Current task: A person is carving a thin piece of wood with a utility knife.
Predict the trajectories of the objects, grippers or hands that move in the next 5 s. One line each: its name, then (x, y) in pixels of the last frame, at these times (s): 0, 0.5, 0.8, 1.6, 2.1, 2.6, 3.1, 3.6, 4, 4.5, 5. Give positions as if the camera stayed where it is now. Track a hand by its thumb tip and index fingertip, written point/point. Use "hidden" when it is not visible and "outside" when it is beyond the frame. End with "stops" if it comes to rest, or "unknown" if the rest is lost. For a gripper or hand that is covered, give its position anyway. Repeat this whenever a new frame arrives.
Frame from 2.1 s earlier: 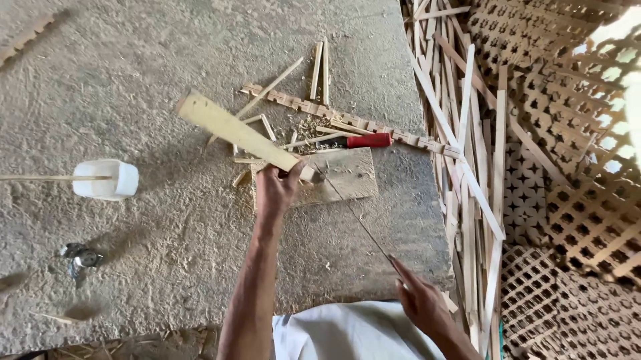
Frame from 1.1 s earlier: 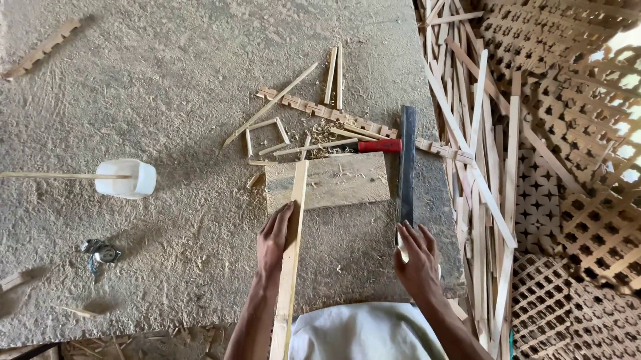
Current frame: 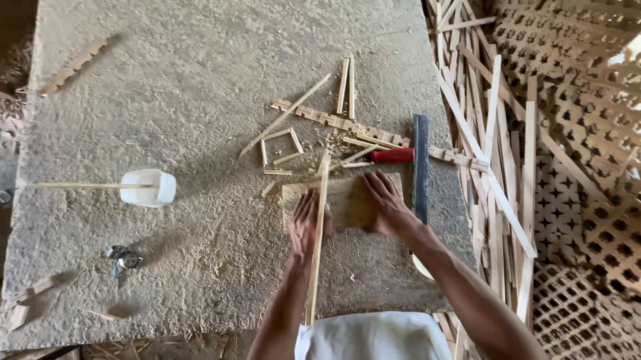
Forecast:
flat wooden strip: (319, 236) (324, 270) (332, 265) (322, 256) (333, 255) stops
rectangular wooden board: (343, 203) (347, 234) stops
red-handled utility knife: (386, 156) (386, 156) (386, 156) (386, 156) (382, 161) (386, 175) (357, 208) (355, 207) (353, 208) (352, 209) (353, 199)
left hand: (326, 205)/(322, 193) (319, 238)/(317, 216) (338, 233)/(331, 209) (331, 220)/(326, 203) (339, 217)/(339, 202) (338, 215)/(331, 205) (339, 219)/(336, 205) (341, 211)/(341, 197) stops
right hand: (362, 232)/(362, 179) (370, 268)/(369, 213) (362, 248)/(365, 212) (371, 170)/(362, 150) (396, 178)/(392, 157) (387, 192)/(393, 177) (360, 224)/(358, 203) (357, 221)/(356, 201) (354, 222)/(355, 201) (354, 222)/(353, 201) (354, 213)/(352, 193)

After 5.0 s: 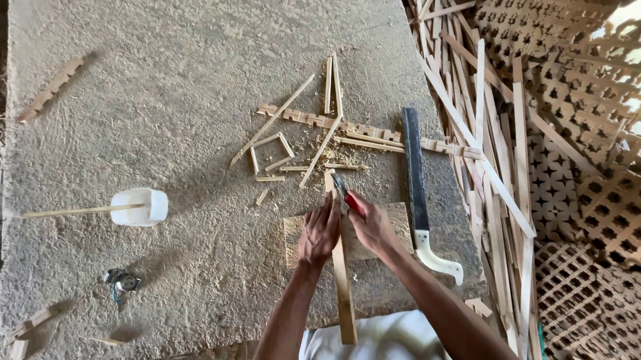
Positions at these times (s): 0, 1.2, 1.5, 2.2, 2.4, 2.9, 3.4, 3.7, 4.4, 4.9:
flat wooden strip: (339, 257) (340, 254) (339, 254) (343, 256) (344, 258) (339, 257) (336, 256) (335, 256) (350, 254) (352, 249)
red-handled utility knife: (350, 200) (352, 209) (350, 209) (347, 196) (348, 206) (356, 216) (355, 213) (358, 210) (366, 210) (356, 205)
left hand: (340, 214)/(339, 199) (343, 213)/(340, 195) (342, 214)/(339, 196) (339, 219)/(344, 202) (348, 221)/(345, 200) (344, 222)/(337, 205) (343, 224)/(337, 207) (348, 221)/(339, 206) (344, 224)/(351, 211) (361, 231)/(348, 221)
right hand: (352, 213)/(348, 193) (354, 221)/(352, 198) (352, 220)/(351, 197) (344, 210)/(341, 189) (349, 224)/(344, 200) (358, 231)/(359, 209) (356, 226)/(356, 204) (358, 224)/(355, 203) (367, 223)/(364, 203) (356, 211)/(353, 194)

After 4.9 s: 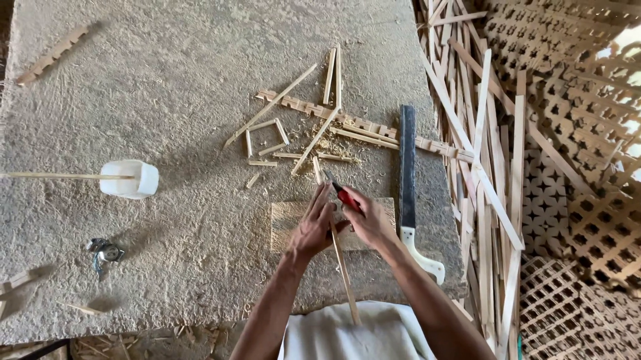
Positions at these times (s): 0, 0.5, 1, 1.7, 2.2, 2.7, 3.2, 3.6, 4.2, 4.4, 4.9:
left hand: (346, 223)/(334, 211) (331, 215)/(332, 208) stops

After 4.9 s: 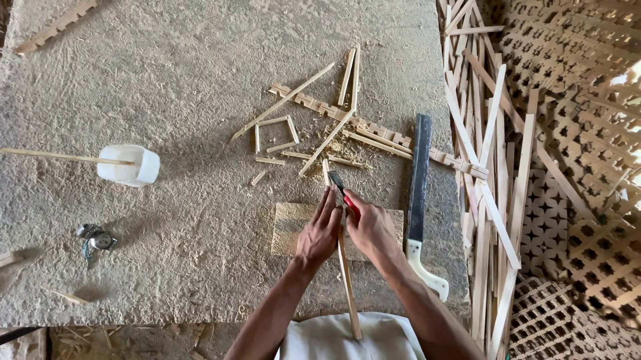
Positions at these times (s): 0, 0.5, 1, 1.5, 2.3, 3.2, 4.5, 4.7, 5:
red-handled utility knife: (348, 200) (343, 187) (344, 188) (342, 181) (341, 203) (340, 182) (352, 207) stops
right hand: (350, 214)/(345, 190) (344, 200)/(339, 178) (345, 202)/(340, 180) (342, 195)/(338, 176) (344, 215)/(339, 192) (339, 192)/(336, 174) (352, 219)/(351, 198) stops

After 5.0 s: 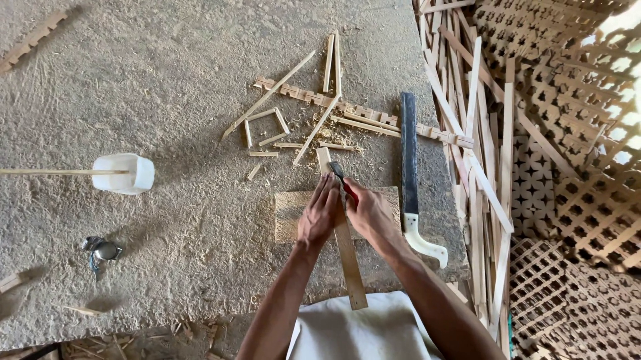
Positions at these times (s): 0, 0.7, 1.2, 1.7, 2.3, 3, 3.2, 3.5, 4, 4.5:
red-handled utility knife: (348, 187) (345, 184) (347, 185) (343, 179) (341, 182) (339, 175) (340, 175) (337, 166) (348, 184) (347, 186)
right hand: (351, 199)/(347, 179) (346, 194)/(344, 173) (350, 198)/(345, 178) (344, 190)/(342, 170) (343, 194)/(339, 175) (340, 189)/(337, 170) (340, 188)/(337, 170) (337, 178)/(333, 162) (350, 196)/(346, 179) (351, 198)/(347, 179)

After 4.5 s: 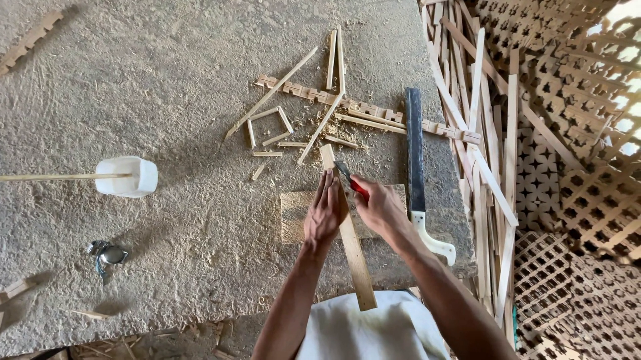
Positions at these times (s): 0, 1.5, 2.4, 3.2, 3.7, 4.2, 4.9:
red-handled utility knife: (355, 185) (348, 171) (350, 171) (379, 194) (351, 179) stops
left hand: (350, 194)/(340, 183) (331, 197)/(343, 178) (341, 193)/(341, 176) (353, 194)/(330, 171) (349, 188)/(333, 170) stops
right hand: (358, 197)/(354, 178) (349, 183)/(344, 164) (350, 180)/(345, 164) (379, 213)/(379, 190) (361, 191)/(354, 177) stops

